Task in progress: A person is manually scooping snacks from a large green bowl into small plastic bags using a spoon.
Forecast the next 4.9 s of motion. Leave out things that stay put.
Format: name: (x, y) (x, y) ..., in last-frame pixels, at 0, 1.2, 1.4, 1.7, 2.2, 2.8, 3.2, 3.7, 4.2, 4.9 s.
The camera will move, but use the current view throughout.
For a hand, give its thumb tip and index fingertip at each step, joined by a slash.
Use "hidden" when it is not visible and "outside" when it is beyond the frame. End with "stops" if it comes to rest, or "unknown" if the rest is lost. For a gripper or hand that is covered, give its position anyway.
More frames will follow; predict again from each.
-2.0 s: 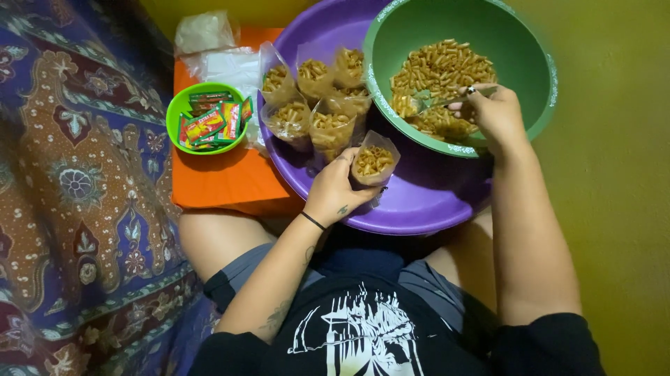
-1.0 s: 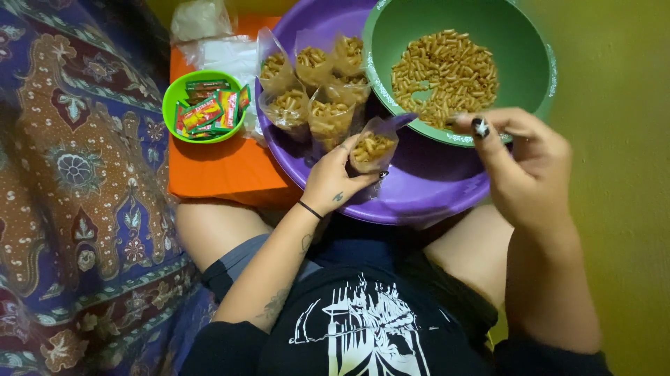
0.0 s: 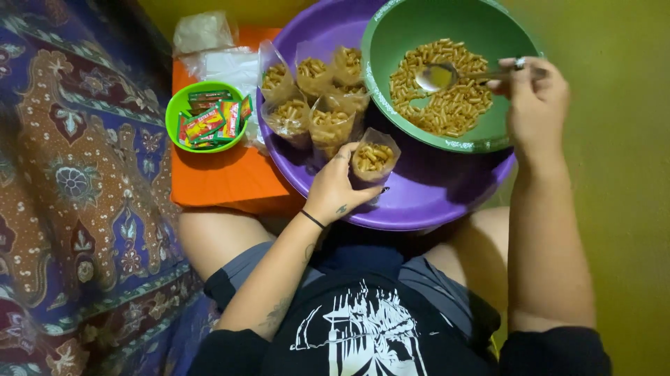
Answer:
metal spoon: (476, 75) (453, 89) (457, 96) (438, 119) (419, 150) (411, 158) (410, 158) (477, 75) (465, 75) (457, 102)
right hand: (521, 64)/(508, 67) (492, 80)/(479, 77) (502, 84)/(488, 79) (479, 110)/(468, 102) (441, 163)/(433, 152) (432, 176)/(424, 163) (426, 173)/(419, 161) (513, 67)/(509, 60) (491, 76)/(485, 71) (503, 96)/(489, 87)

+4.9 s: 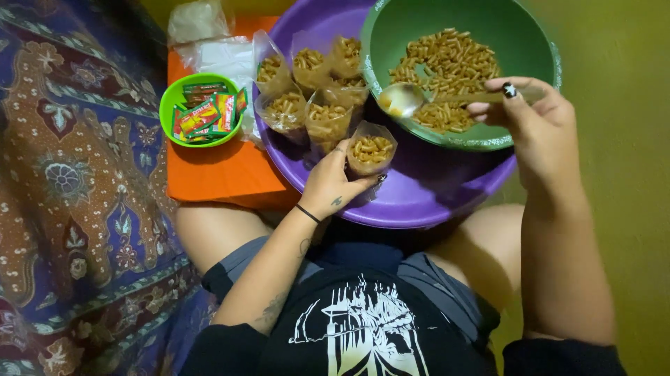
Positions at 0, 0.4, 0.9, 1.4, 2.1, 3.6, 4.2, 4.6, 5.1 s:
metal spoon: (459, 98) (467, 91) (432, 117) stops
clear plastic bag full of snacks: (370, 153) (369, 152) (365, 154) (360, 147) (366, 132) (363, 116) (358, 119) stops
left hand: (375, 182)/(357, 142) (373, 181)/(356, 141) (374, 186)/(357, 150) (372, 174)/(347, 139) (328, 165)/(259, 123) (318, 159)/(253, 106) (270, 160)/(252, 133) (274, 163)/(260, 155) (249, 153)/(246, 155)
right hand: (506, 92)/(492, 83) (502, 100)/(493, 85) (462, 122)/(466, 109) (375, 207)/(376, 175) (374, 164)/(375, 135) (341, 151)/(366, 141) (364, 206)/(372, 184) (363, 206)/(364, 192) (364, 205)/(364, 193)

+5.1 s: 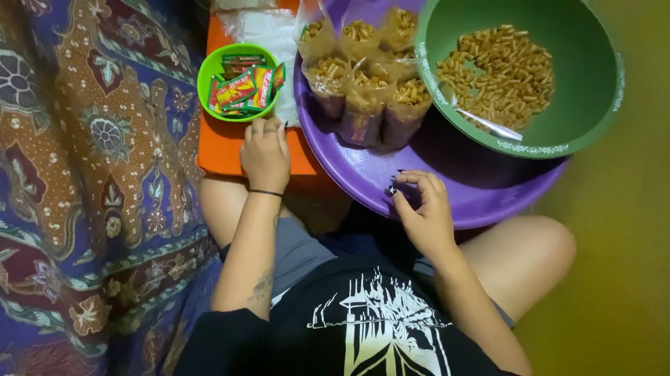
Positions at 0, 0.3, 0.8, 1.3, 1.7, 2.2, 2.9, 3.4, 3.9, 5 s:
small clear plastic bag: hidden (274, 130) (372, 138) (430, 147) (406, 161) (407, 147) (404, 183) (415, 164) (429, 170) (406, 165)
left hand: (282, 128)/(278, 129) (272, 148)/(272, 146) (381, 153)/(382, 149) (425, 186)/(412, 154) (399, 154)/(390, 140) (385, 151)/(389, 152) (392, 153)/(377, 164) (422, 188)/(405, 184) (415, 177)/(413, 184) (409, 181)/(396, 168)
right hand: (394, 195)/(396, 183) (394, 195)/(395, 183) (386, 169)/(388, 158) (435, 155)/(454, 150) (410, 175)/(402, 178) (430, 174)/(405, 170) (415, 174)/(413, 170) (439, 164)/(438, 163) (451, 161)/(447, 156) (406, 178)/(426, 148)

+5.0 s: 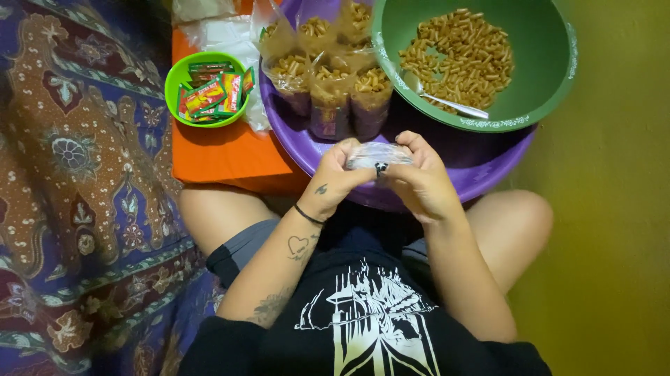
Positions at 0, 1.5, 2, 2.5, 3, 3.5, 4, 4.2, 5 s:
metal spoon: (443, 101) (443, 101) (443, 101) (443, 101) (443, 101) (443, 101) (444, 107) (447, 92) (509, 53)
small clear plastic bag: (378, 158) (373, 160) (369, 159) (364, 154) (378, 158) (366, 156) stops
left hand: (383, 172)/(369, 161) (357, 156)/(354, 157) (346, 152)/(343, 144) (346, 145)/(343, 138) (353, 165)/(378, 148) (347, 160)/(366, 142) (351, 166)/(371, 147) (350, 163)/(368, 141) (350, 162)/(367, 141)
right hand: (379, 170)/(396, 139) (394, 157)/(390, 141) (388, 167)/(381, 152) (387, 165)/(385, 144) (392, 165)/(408, 140) (461, 88)/(466, 76) (454, 120)/(465, 113) (458, 107)/(473, 107) (540, 59)/(527, 57)

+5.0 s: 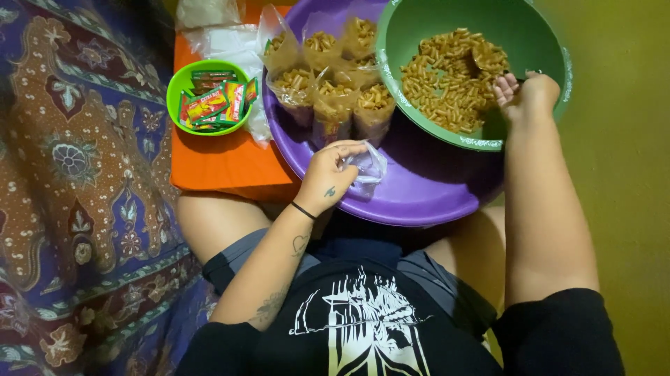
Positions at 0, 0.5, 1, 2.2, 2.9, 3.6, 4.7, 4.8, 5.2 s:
metal spoon: (505, 71) (506, 66) (503, 85) (392, 170) (388, 166) (396, 170) (399, 173) (401, 172) (386, 165)
small clear plastic bag: (366, 169) (366, 167) (365, 166) (359, 167) (362, 164) (364, 172) (364, 169) (367, 169) (350, 170)
left hand: (348, 172)/(366, 151) (348, 171)/(365, 149) (348, 169)/(364, 148) (348, 171)/(363, 149) (344, 167)/(362, 149) (359, 171)/(357, 162) (350, 167)/(364, 153) (349, 170)/(361, 160) (332, 174)/(347, 162)
right hand: (534, 77)/(522, 74) (529, 76)/(524, 65) (541, 90)/(537, 81) (413, 173)/(405, 165) (400, 177)/(385, 170) (412, 173)/(412, 183) (412, 173)/(414, 188) (415, 172)/(417, 186) (397, 164)/(397, 175)

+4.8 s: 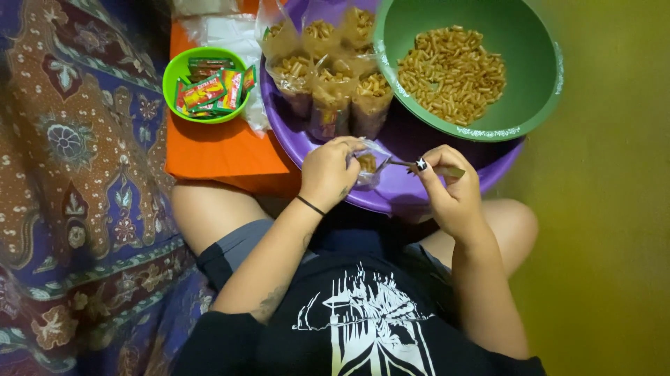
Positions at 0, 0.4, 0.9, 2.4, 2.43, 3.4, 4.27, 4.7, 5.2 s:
metal spoon: (404, 164) (389, 156) (415, 124) (501, 79) (502, 79) (488, 75) (372, 155) (376, 144) (383, 152)
small clear plastic bag: (368, 163) (351, 163) (345, 155) (345, 158) (345, 158) (344, 158) (343, 154) (342, 153) (348, 159)
left hand: (350, 163)/(363, 153) (333, 166)/(349, 155) (328, 161)/(339, 138) (331, 163)/(340, 139) (331, 162)/(339, 139) (331, 163)/(340, 138) (331, 163)/(340, 139) (328, 159)/(339, 138) (330, 161)/(335, 156)
right hand: (417, 165)/(418, 179) (400, 157)/(400, 167) (441, 125)/(441, 139) (522, 86)/(517, 79) (523, 87)/(519, 80) (504, 91)/(514, 86) (386, 162)/(385, 154) (388, 156)/(381, 150) (396, 155)/(394, 164)

